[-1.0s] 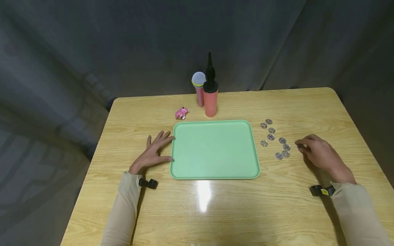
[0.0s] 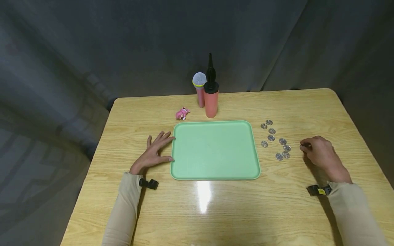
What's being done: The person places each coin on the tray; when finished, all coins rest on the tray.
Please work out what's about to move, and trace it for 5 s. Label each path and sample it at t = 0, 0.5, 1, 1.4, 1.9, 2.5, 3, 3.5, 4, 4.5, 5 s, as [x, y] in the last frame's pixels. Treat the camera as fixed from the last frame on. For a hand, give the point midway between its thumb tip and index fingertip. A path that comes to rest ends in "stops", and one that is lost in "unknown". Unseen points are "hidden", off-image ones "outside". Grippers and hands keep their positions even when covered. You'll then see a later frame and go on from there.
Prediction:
silver coin: [303, 146] [303, 147] [303, 146] [304, 146] [303, 147] [303, 149] [296, 143] [275, 137] [253, 134] [229, 135] [208, 137]
right hand: [307, 148] [307, 147] [307, 147] [306, 147] [307, 147] [309, 148] [303, 141] [281, 134] [257, 133] [233, 133] [210, 136]

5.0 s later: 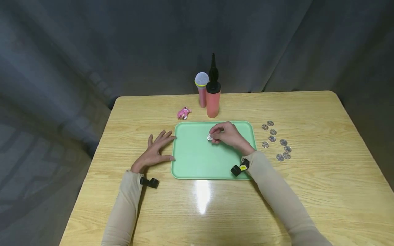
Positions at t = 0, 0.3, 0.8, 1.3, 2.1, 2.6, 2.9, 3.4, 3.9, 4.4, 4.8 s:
silver coin: [210, 137] [202, 138] [194, 137] stops
right hand: [212, 136] [204, 136] [194, 135] [192, 134] [195, 131] [202, 130] [212, 128] [234, 129] [253, 130] [276, 130] [291, 131]

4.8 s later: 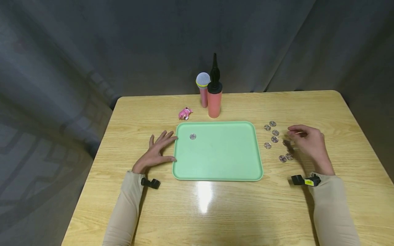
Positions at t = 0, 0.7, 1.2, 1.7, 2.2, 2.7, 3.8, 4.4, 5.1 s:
silver coin: [286, 143] [286, 143] [288, 142] [291, 142] [292, 140] [295, 140] [284, 135] [269, 131] [249, 130]
right hand: [294, 131] [292, 140] [291, 140] [294, 141] [295, 141] [296, 141] [291, 132] [276, 128] [252, 127]

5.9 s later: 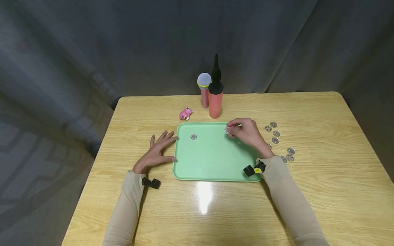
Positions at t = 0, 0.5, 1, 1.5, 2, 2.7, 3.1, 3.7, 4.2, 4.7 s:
silver coin: [228, 131] [215, 130] [206, 133] [204, 135] stops
right hand: [229, 128] [215, 129] [206, 131] [204, 133] [204, 135] [204, 135] [208, 131] [223, 127] [239, 128] [257, 129]

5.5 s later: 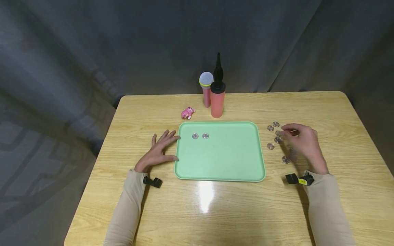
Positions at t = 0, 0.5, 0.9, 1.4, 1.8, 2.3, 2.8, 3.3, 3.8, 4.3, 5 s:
silver coin: [294, 151] [294, 151] [294, 151] [294, 150] [297, 148] [298, 148] [300, 147] [296, 148] [289, 142] [272, 134] [250, 131]
right hand: [287, 130] [298, 138] [301, 146] [296, 149] [300, 148] [302, 148] [303, 148] [303, 145] [297, 140] [277, 132] [253, 129]

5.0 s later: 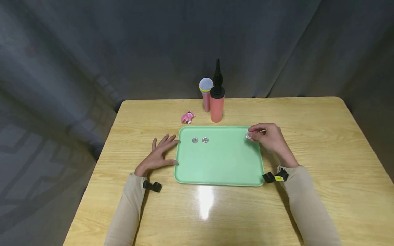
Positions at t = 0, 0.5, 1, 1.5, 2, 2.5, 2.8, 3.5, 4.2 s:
silver coin: [249, 135] [236, 134] [227, 135] [218, 139] stops
right hand: [252, 133] [239, 132] [230, 133] [220, 136] [216, 137] [215, 138] [216, 138] [223, 133] [240, 133]

